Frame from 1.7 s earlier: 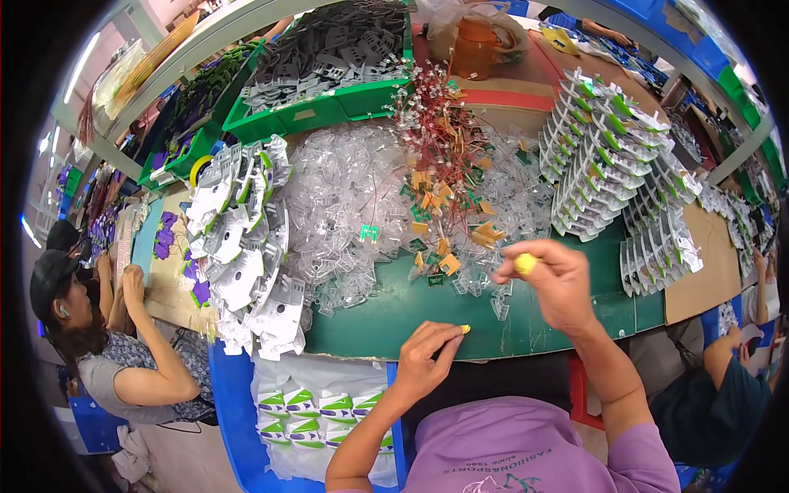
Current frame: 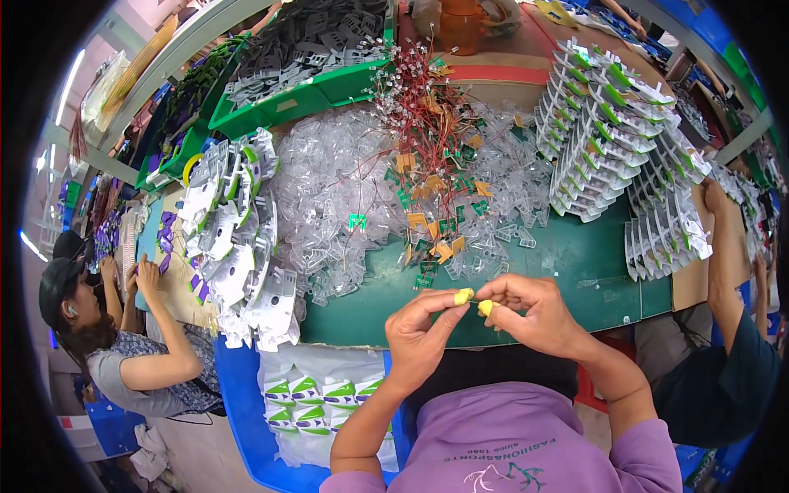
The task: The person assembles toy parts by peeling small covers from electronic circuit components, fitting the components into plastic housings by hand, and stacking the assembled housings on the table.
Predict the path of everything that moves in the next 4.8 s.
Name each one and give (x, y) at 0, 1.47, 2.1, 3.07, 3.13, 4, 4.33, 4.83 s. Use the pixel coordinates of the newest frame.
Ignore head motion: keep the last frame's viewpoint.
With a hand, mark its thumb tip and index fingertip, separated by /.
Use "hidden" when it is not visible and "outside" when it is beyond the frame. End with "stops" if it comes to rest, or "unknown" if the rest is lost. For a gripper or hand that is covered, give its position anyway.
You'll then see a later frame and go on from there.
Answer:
white plastic toy housing: hidden (277, 242) (470, 333) (472, 344) (472, 344) (477, 345) stops
small circuit board with red wires: (471, 299) (489, 295) hidden hidden hidden hidden hidden (473, 364)
left hand: (463, 309)/(463, 296) (290, 274)/(289, 263) (476, 367)/(474, 352) (423, 337)/(426, 323) (423, 339)/(426, 324) (461, 348)/(463, 324) (463, 348)/(481, 315) (467, 346)/(480, 308)
right hand: (488, 308)/(482, 296) (499, 295)/(497, 290) (488, 346)/(483, 335) (495, 346)/(487, 335) (495, 345)/(488, 335) (496, 357)/(498, 337) (504, 363)/(499, 345) (504, 373)/(499, 358)

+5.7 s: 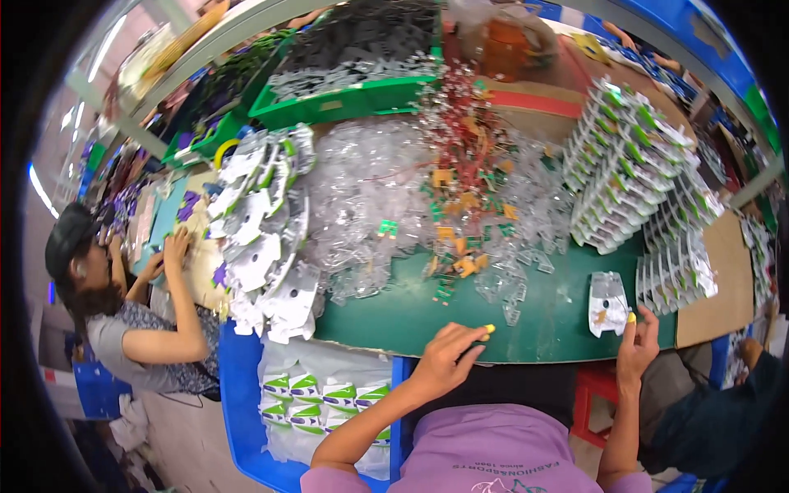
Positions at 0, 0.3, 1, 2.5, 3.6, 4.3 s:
white plastic toy housing: hidden hidden hidden hidden (263, 163) (436, 335)
small circuit board with red wires: hidden (439, 292) (445, 285) (472, 312) (463, 329) hidden
left hand: (480, 348)/(486, 328) (480, 348)/(486, 333) (438, 295)/(414, 270) (467, 320)/(462, 301) (247, 172)/(249, 158) (446, 371)/(442, 356)
right hand: (629, 322)/(635, 309) (454, 285)/(450, 267) (471, 278)/(469, 273) (485, 322)/(482, 312) (468, 332)/(467, 328) (453, 345)/(453, 338)

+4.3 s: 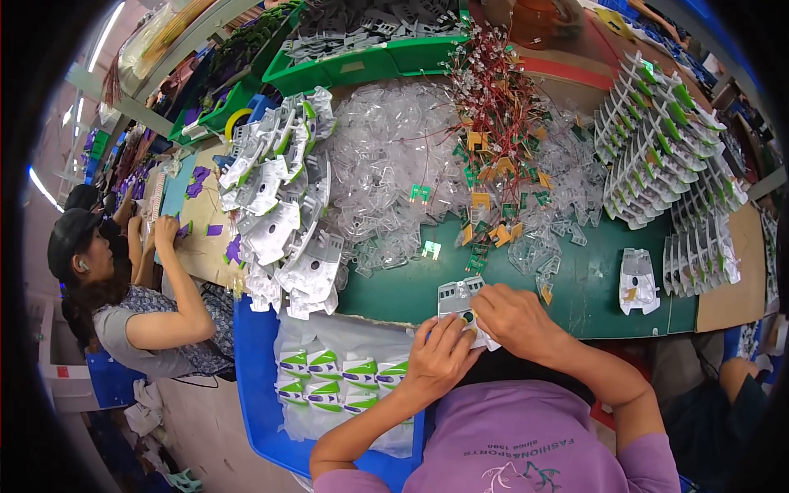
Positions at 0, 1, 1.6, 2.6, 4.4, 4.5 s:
white plastic toy housing: (466, 309) (474, 321) (475, 335) (483, 323) stops
left hand: (475, 347)/(472, 331) (456, 311)/(445, 277) (470, 326)/(463, 309) (433, 340)/(425, 320) (469, 328)/(476, 312) (471, 326)/(476, 308)
right hand: (484, 320)/(484, 313) (501, 301)/(494, 289) (494, 316)/(484, 302) (509, 305)/(498, 290) (503, 318)/(504, 307) (504, 325)/(506, 309)

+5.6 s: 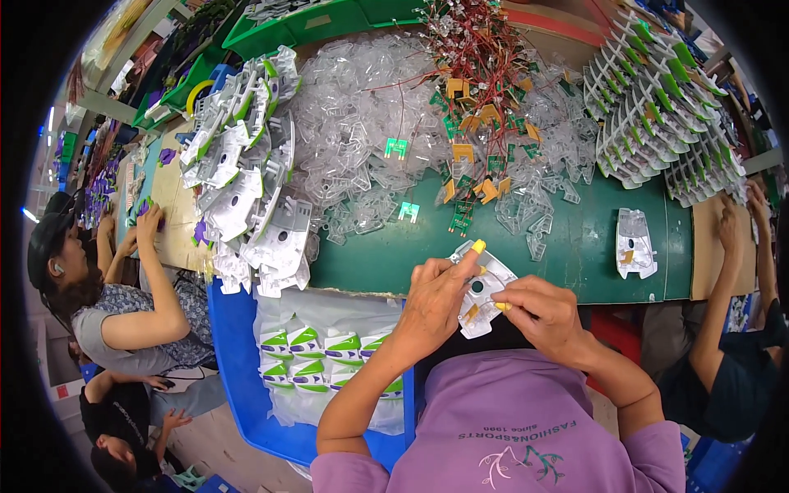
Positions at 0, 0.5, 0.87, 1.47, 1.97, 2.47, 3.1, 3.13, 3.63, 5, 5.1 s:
white plastic toy housing: (482, 290) (484, 292) (617, 255) (646, 241) stops
small circuit board with red wires: (471, 313) (470, 312) (601, 278) (642, 255) stops
small circuit board with red wires: (408, 212) (408, 212) (408, 212) (408, 212) (403, 210) (461, 259) (493, 267) (493, 266) (466, 258) hidden hidden
left hand: (463, 289)/(474, 247) (454, 284)/(466, 248) (465, 276)/(471, 249) (480, 290)/(486, 275) (444, 301)/(445, 291) (447, 272)/(448, 243) (484, 276)/(484, 258) (483, 277)/(482, 257) (452, 265)/(463, 243) (456, 321)/(456, 299) (441, 305)/(439, 285)
right hand: (508, 314)/(499, 300) (518, 300)/(522, 281) (631, 286)/(638, 278) (548, 254)/(552, 239) (399, 194)/(405, 177) (521, 288)/(517, 279) (504, 280)/(498, 272) (502, 280)/(498, 272) (474, 269)/(469, 261) (470, 290)/(471, 285) (474, 291)/(473, 286)

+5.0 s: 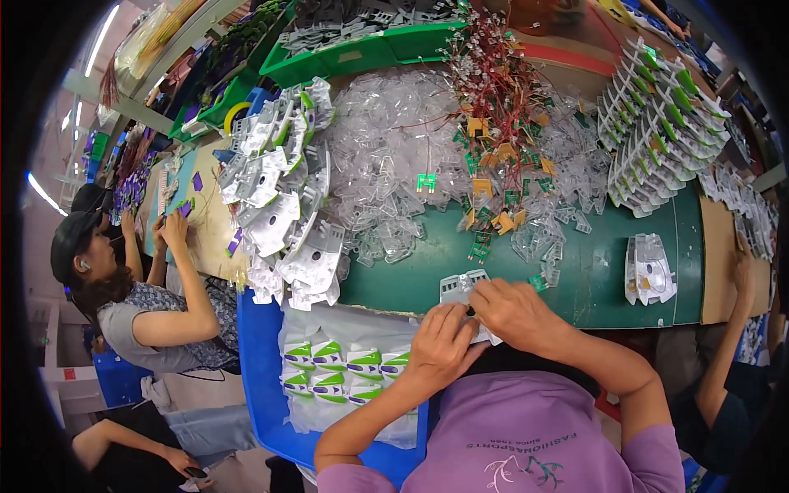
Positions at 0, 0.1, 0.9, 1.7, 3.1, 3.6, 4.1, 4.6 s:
white plastic toy housing: (470, 303) (469, 307) (502, 313) (509, 325) (518, 315) (519, 319) (516, 317) (667, 266)
small circuit board with red wires: hidden hidden hidden hidden hidden (510, 319) (501, 332) (661, 273)
left hand: (471, 341)/(472, 321) (458, 327)/(457, 307) (430, 313)/(445, 295) (406, 311)/(405, 295) (491, 315)/(509, 283) (489, 317)/(515, 280) (490, 313)/(513, 279) (422, 191)/(410, 162)
right hand: (486, 314)/(486, 308) (489, 314)/(488, 310) (525, 318)/(516, 304) (480, 314)/(489, 312) (526, 331)/(530, 313) (526, 346)/(520, 336) (546, 333)/(549, 322) (671, 290)/(673, 286)

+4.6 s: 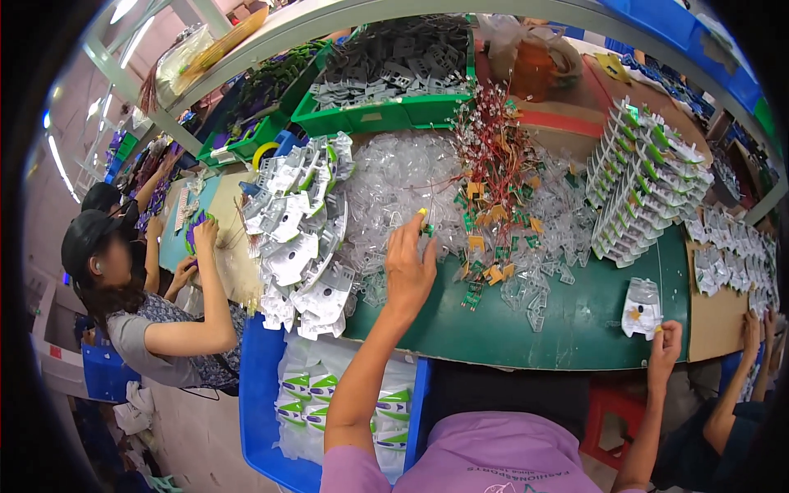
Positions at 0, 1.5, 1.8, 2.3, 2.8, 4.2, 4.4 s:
white plastic toy housing: hidden hidden hidden (289, 258) (297, 270) (498, 357) (500, 357)
small circuit board with red wires: (427, 228) (489, 340) (494, 342) (492, 332) (509, 343) hidden hidden
left hand: (427, 242)/(418, 216) (476, 346)/(477, 333) (484, 347)/(484, 332) (385, 318)/(384, 293) (296, 302)/(292, 288) (442, 325)/(448, 307) (454, 326)/(455, 315)
right hand: (658, 331)/(660, 327) (498, 354)/(497, 343) (500, 353)/(500, 347) (492, 338)/(491, 333) (513, 345)/(514, 343) (523, 364)/(510, 349) (522, 365)/(511, 349)

